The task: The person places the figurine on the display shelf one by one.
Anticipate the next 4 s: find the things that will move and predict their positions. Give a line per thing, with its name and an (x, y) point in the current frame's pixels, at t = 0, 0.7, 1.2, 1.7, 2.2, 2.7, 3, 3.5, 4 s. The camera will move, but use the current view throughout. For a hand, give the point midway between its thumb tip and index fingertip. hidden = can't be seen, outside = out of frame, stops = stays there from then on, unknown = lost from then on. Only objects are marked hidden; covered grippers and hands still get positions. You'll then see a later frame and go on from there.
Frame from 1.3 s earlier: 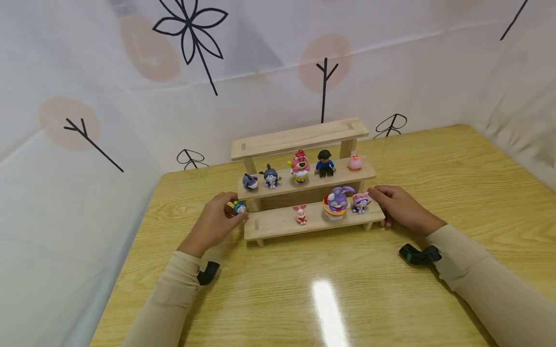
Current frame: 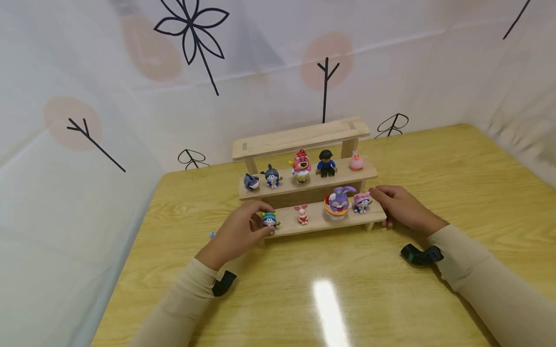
figurine with green and blue hat: (269, 220) (282, 218) stops
tiny light blue figurine: (212, 234) (212, 234) (212, 234) (212, 234) (212, 234) (213, 232) (214, 230) (216, 228) (232, 229)
left hand: (282, 222) (293, 218) (258, 208) (233, 211) (232, 230) (231, 234) (232, 237) (238, 232) (248, 231)

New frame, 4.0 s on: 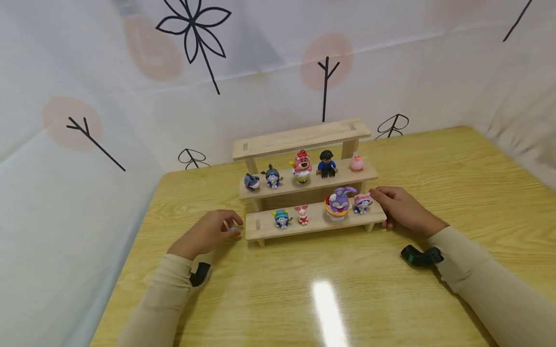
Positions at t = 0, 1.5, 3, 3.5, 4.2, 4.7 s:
tiny light blue figurine: (232, 228) (238, 227) (238, 226) (235, 219) (248, 222) (253, 221)
left hand: (248, 231) (253, 229) (253, 228) (250, 219) (264, 225) (268, 224)

